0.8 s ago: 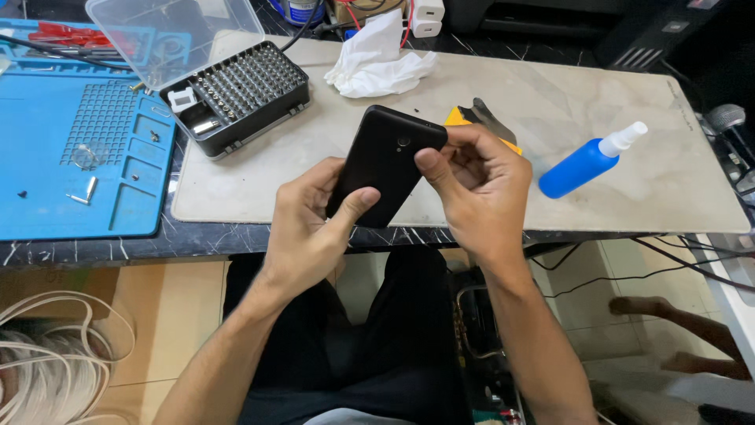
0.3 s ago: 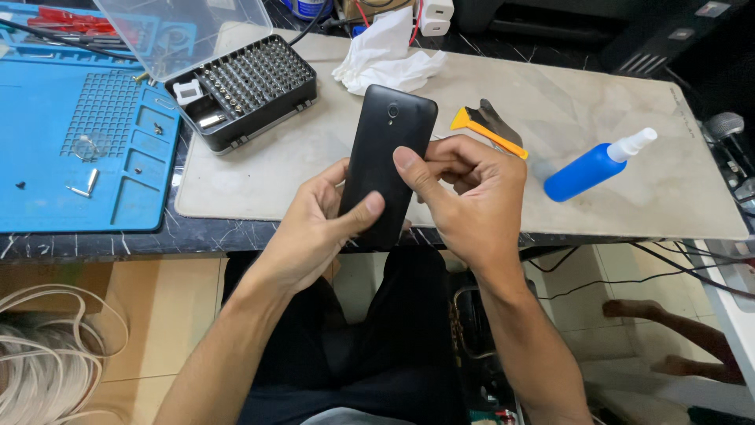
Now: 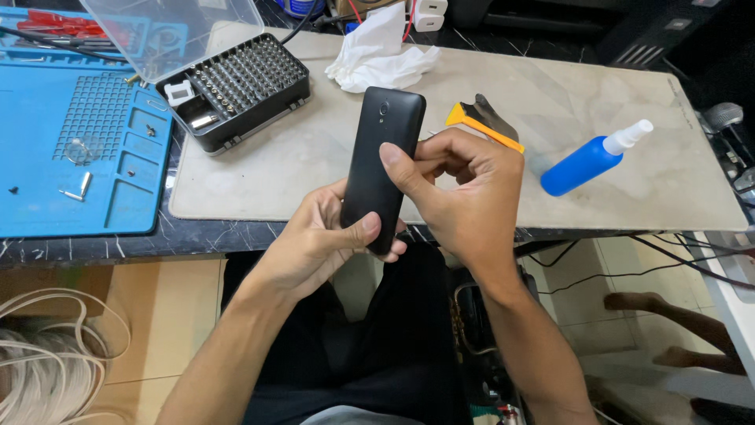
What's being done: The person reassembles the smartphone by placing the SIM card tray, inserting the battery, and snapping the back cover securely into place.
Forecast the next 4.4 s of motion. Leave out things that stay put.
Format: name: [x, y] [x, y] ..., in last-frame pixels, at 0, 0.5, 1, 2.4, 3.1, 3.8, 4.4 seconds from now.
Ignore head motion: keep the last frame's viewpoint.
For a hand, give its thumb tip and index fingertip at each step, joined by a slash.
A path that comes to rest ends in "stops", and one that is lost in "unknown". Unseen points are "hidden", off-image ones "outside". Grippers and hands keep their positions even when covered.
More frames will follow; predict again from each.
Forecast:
black smartphone: [382, 169] [370, 164] [365, 161] [376, 222] [364, 213] [363, 210] [379, 228]
left hand: [382, 221]/[397, 196] [372, 216]/[384, 195] [369, 211]/[343, 213] [375, 247]/[383, 226] [355, 209]/[373, 213] [326, 207]/[363, 204] [359, 239]/[348, 217]
right hand: [386, 148]/[413, 179] [357, 187]/[381, 225] [379, 174]/[391, 139] [382, 232]/[391, 221] [388, 218]/[387, 206] [390, 248]/[398, 203] [447, 252]/[434, 217]

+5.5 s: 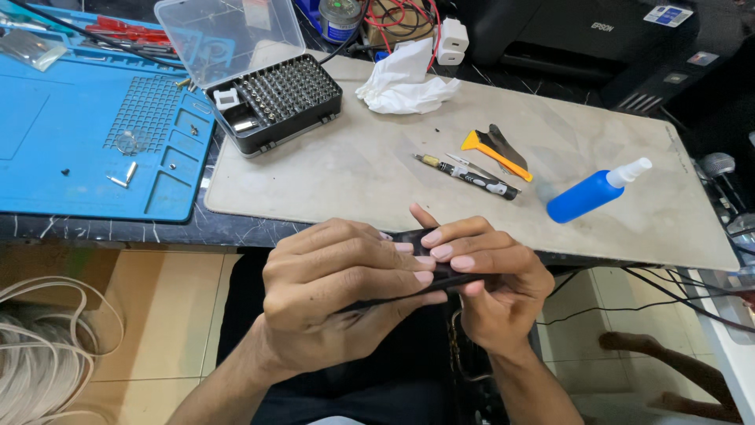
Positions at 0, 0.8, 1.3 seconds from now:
black smartphone: [413, 268] [393, 232] [387, 202]
left hand: [442, 295]/[424, 281] [408, 235]/[384, 236] [400, 226]/[378, 190]
right hand: [473, 287]/[458, 267] [416, 233]/[414, 217] [425, 223]/[431, 206]

